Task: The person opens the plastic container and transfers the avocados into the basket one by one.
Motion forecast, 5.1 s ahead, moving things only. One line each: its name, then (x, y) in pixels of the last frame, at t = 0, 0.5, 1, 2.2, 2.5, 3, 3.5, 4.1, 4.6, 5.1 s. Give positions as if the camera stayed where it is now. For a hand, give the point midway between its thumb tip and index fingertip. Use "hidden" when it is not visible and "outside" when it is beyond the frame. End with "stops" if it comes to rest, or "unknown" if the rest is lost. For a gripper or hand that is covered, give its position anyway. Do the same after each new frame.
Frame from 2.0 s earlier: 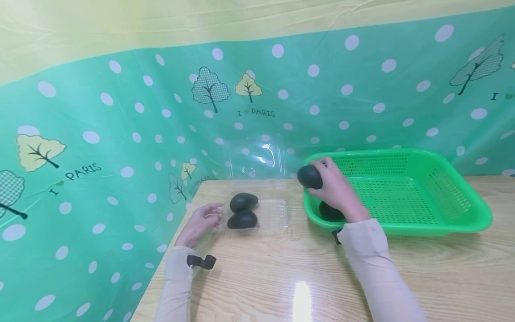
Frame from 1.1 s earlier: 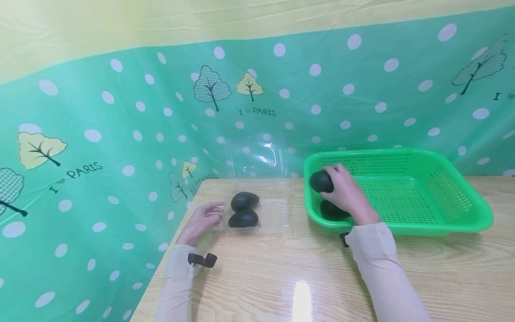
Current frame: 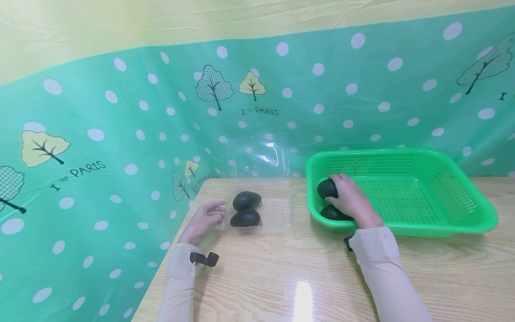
dark avocado: (328, 189) (330, 193) (331, 196) (340, 196) stops
right hand: (325, 188) (328, 191) (328, 191) (310, 182) (296, 183) (281, 189) (268, 196) (257, 205) (248, 214) (244, 215)

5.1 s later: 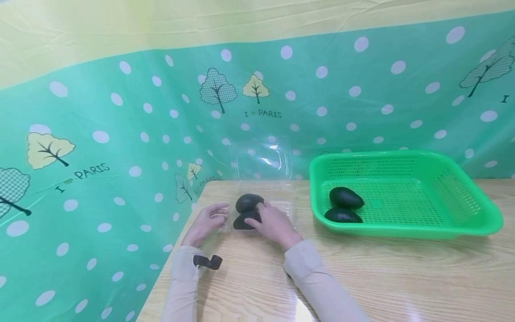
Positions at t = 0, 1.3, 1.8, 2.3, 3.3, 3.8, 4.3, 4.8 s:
dark avocado: (248, 221) (249, 219) (251, 217) (255, 211) (270, 201) (277, 196) (286, 190) (295, 189)
right hand: (248, 217) (244, 216) (247, 215) (250, 211) (264, 200) (273, 195) (282, 188) (292, 186)

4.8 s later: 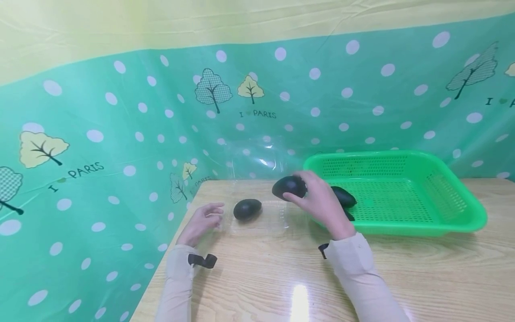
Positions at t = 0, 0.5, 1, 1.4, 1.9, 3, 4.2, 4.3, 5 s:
dark avocado: (289, 188) (300, 189) (312, 186) (319, 186) (326, 186) (344, 190) (354, 200) (355, 201) (360, 210)
right hand: (286, 185) (297, 187) (309, 183) (317, 184) (325, 183) (342, 187) (350, 199) (352, 200) (361, 206)

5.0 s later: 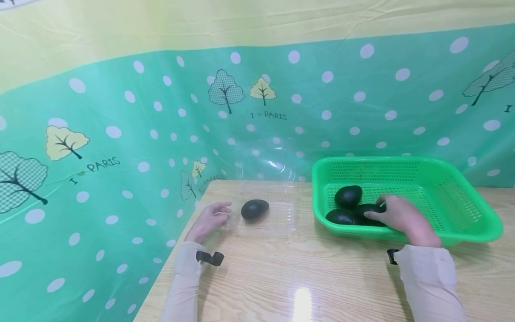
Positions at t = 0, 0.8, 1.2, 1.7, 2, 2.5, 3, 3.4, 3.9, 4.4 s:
right hand: (371, 211) (360, 200) (344, 192) (324, 190) (310, 190) (289, 194) (270, 201) (261, 205) (252, 208) (248, 210)

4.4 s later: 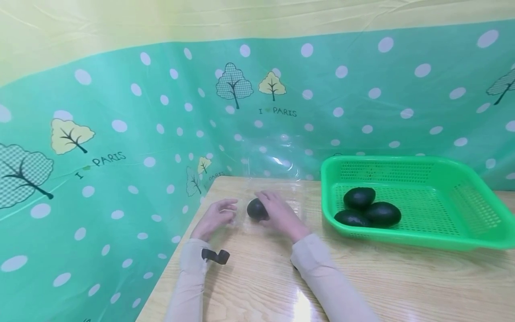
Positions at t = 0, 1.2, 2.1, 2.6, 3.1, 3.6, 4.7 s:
dark avocado: (259, 209) (259, 207) (259, 200) (264, 195) (269, 189) (282, 185) (310, 175)
right hand: (254, 208) (255, 208) (255, 201) (259, 197) (264, 189) (277, 186) (306, 176)

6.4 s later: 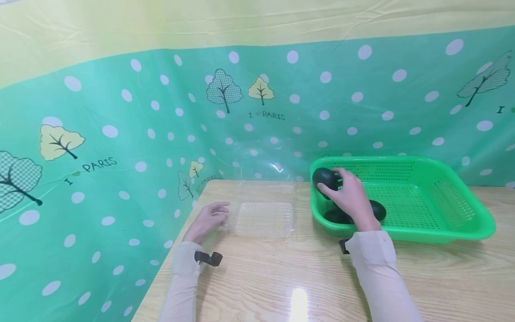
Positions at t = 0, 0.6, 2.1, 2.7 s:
dark avocado: (326, 181) (329, 186) (329, 197) (330, 200)
right hand: (324, 178) (328, 184) (328, 195) (330, 194)

